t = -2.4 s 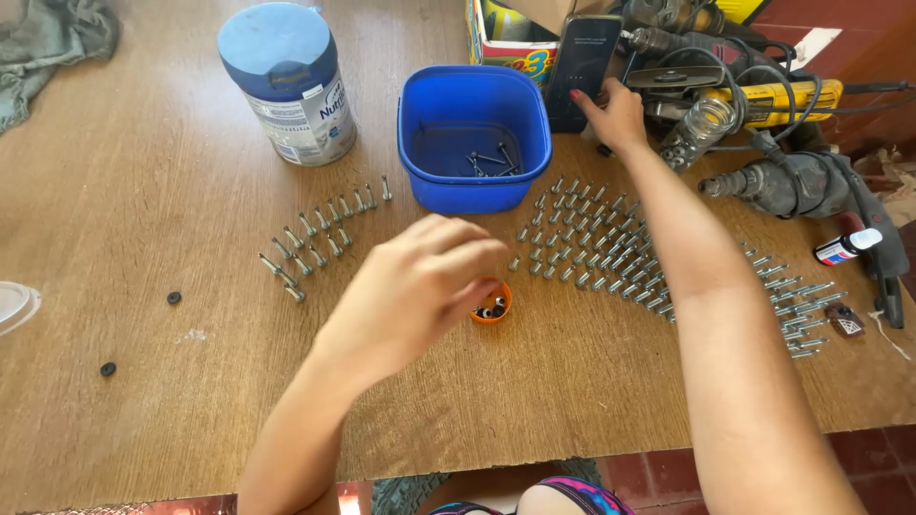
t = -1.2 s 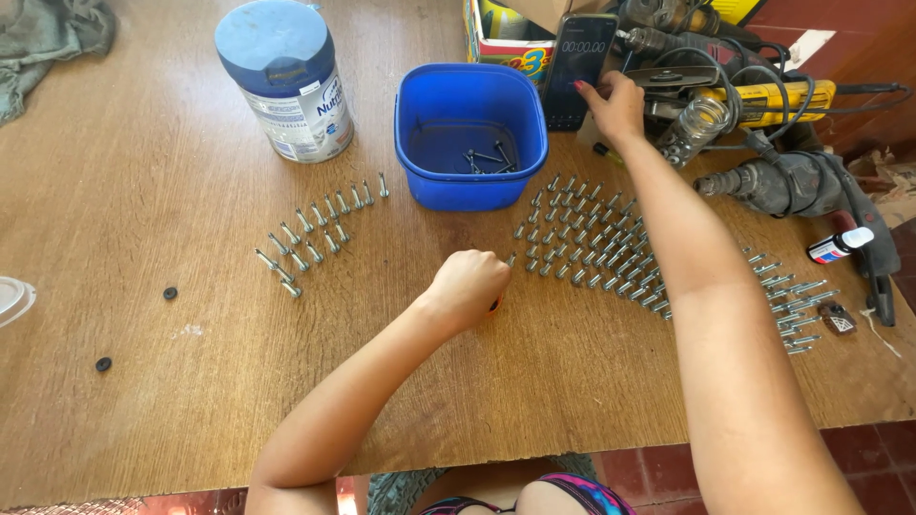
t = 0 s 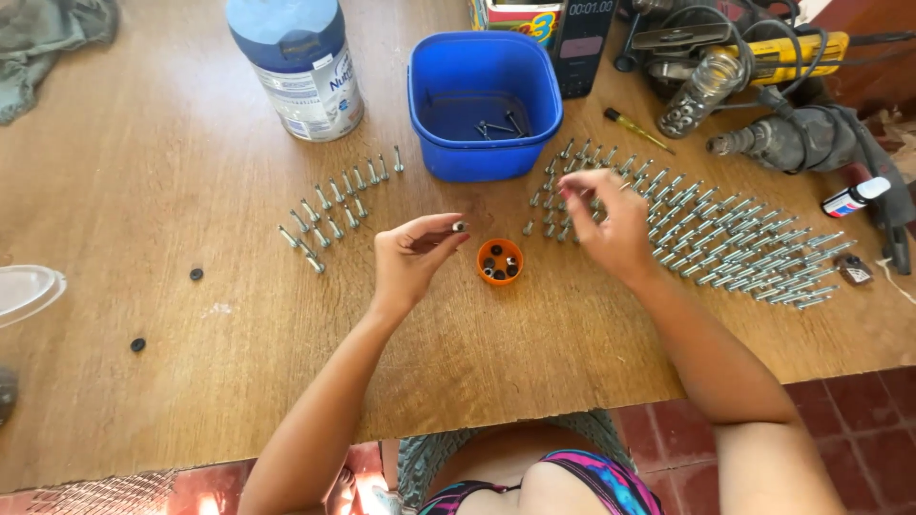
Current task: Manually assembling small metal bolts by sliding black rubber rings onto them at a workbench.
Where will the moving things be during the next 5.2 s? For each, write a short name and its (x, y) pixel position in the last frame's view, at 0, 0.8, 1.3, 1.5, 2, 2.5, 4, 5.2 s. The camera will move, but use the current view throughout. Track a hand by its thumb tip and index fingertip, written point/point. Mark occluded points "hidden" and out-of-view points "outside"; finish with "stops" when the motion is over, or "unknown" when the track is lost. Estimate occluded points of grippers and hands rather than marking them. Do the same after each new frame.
black rubber ring: (458, 226) (366, 188) (340, 176) (351, 179) (466, 195) (500, 147) (512, 176) (520, 181)
silver metal bolt: hidden (386, 184) (362, 199) (378, 198) (542, 171) (551, 153) (537, 170) (539, 176)
left hand: (468, 235)/(458, 213) (370, 196)/(362, 176) (343, 185)/(332, 168) (358, 184)/(346, 174) (477, 200)/(464, 195) (500, 158)/(507, 126) (522, 190)/(523, 161) (524, 196)/(527, 171)
right hand: (563, 193)/(559, 183) (399, 190)/(388, 185) (365, 202)/(361, 194) (387, 195)/(382, 191) (542, 144)/(535, 133) (541, 155)/(545, 131) (559, 173)/(558, 153) (568, 165)/(548, 168)

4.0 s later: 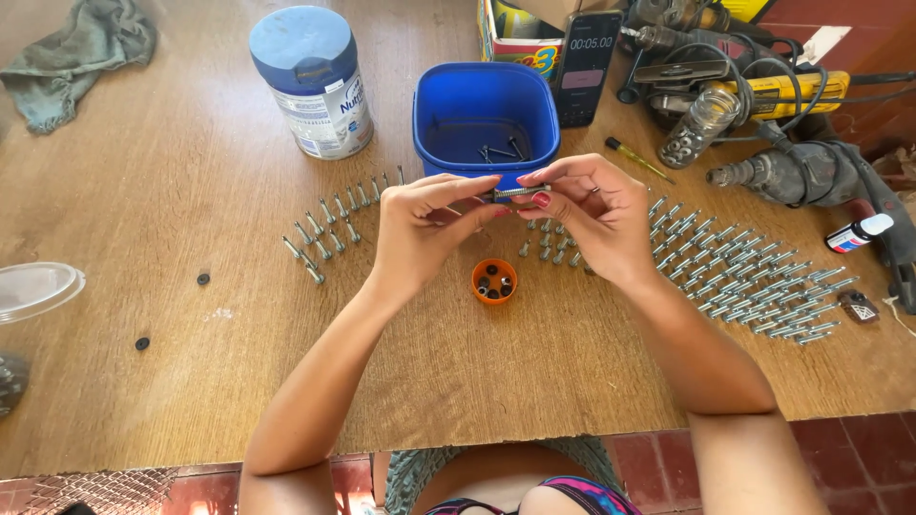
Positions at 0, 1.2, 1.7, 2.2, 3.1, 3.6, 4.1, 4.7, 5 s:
right hand: (536, 195)/(537, 177) (545, 188)/(527, 190) (530, 199)/(526, 188) (528, 206)/(527, 174) (525, 209)/(532, 174) (531, 200)/(523, 212) (530, 204)/(534, 176) (536, 189)/(527, 203) (525, 199)/(524, 180)

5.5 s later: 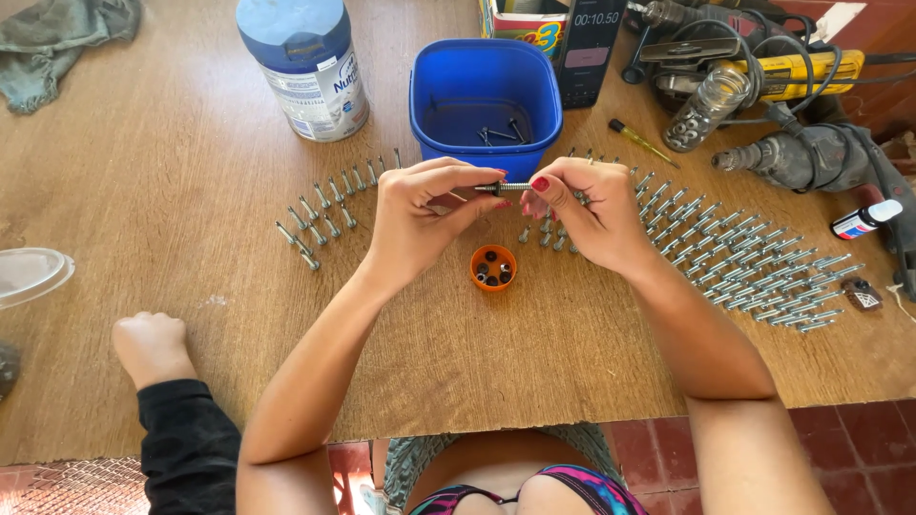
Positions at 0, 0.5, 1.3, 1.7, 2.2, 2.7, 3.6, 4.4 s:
right hand: (533, 175)/(525, 200) (522, 188)/(527, 165) (521, 185)/(523, 162) (525, 184)/(525, 171) (532, 171)/(525, 198) (519, 189)/(525, 162) (519, 190)/(523, 157) (529, 172)/(527, 213)

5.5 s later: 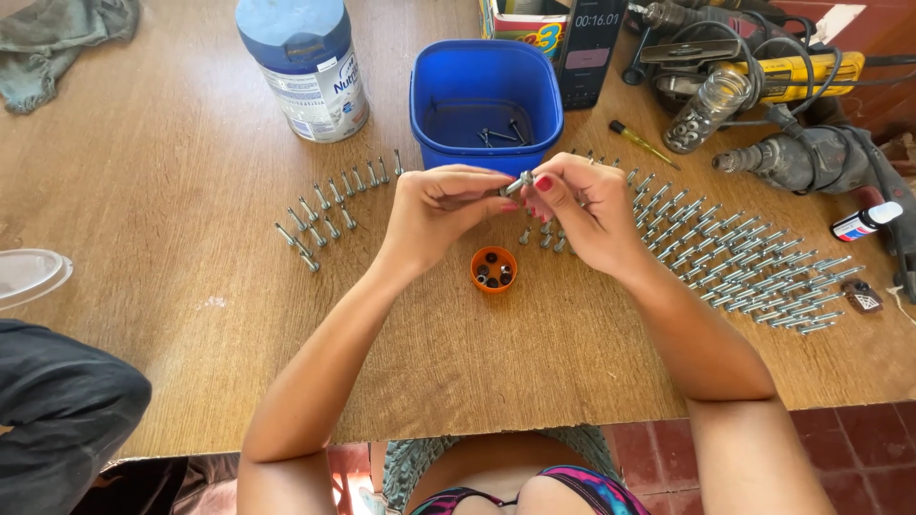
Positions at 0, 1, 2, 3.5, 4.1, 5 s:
silver metal bolt: (515, 185) (495, 202) (498, 195) (502, 198) (508, 199) (507, 192)
right hand: (535, 173)/(524, 202) (527, 189)/(505, 194) (521, 186)/(514, 186) (524, 177)/(525, 218) (531, 176)/(525, 224) (522, 187)/(515, 186)

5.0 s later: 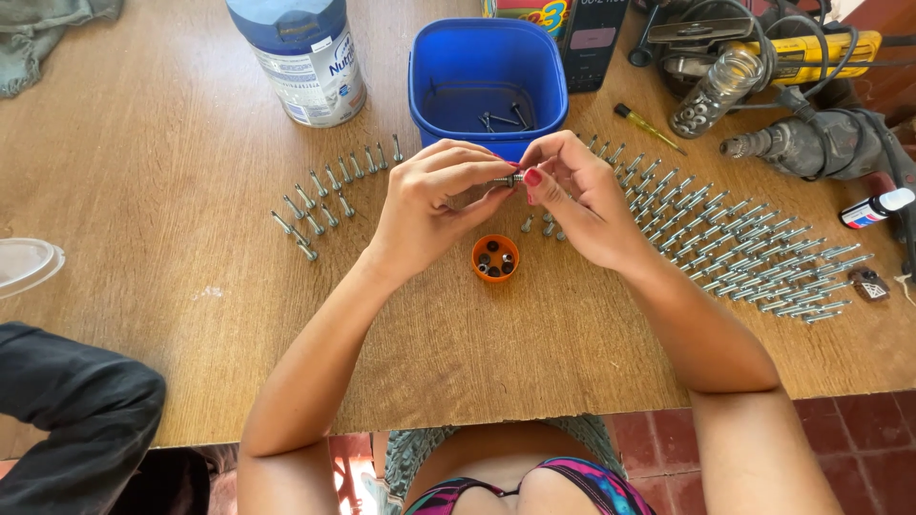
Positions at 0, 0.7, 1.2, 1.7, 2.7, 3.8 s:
right hand: (526, 173)/(518, 172) (519, 177)/(514, 176) (533, 158)/(531, 212) (529, 169)/(519, 179) (525, 171)/(519, 184) (528, 170)/(522, 190)

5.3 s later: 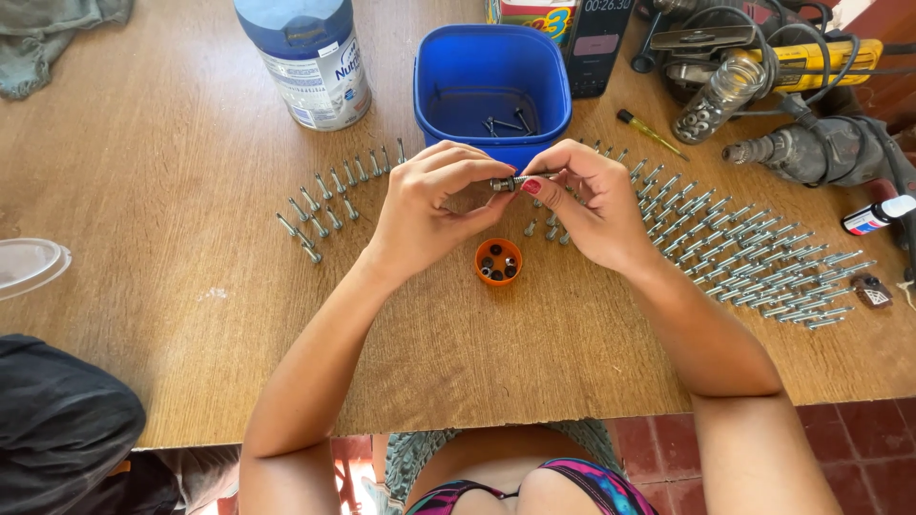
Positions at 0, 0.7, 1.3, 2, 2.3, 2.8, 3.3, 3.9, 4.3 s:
black rubber ring: (511, 183) (513, 189) (511, 186) (511, 186) (511, 186) (509, 188) (509, 183) (506, 176) (492, 174)
left hand: (508, 191)/(512, 174) (509, 195)/(517, 179) (506, 193)/(513, 177) (507, 194)/(514, 178) (508, 195)/(513, 178) (505, 193)/(514, 179) (505, 190)/(509, 175) (508, 198)/(504, 169) (498, 189)/(499, 162)
right hand: (527, 181)/(521, 175) (532, 171)/(531, 209) (526, 189)/(525, 171) (538, 175)/(532, 187) (533, 180)/(529, 174) (548, 164)/(534, 212) (540, 169)/(532, 177) (537, 170)/(534, 159) (547, 153)/(527, 201)

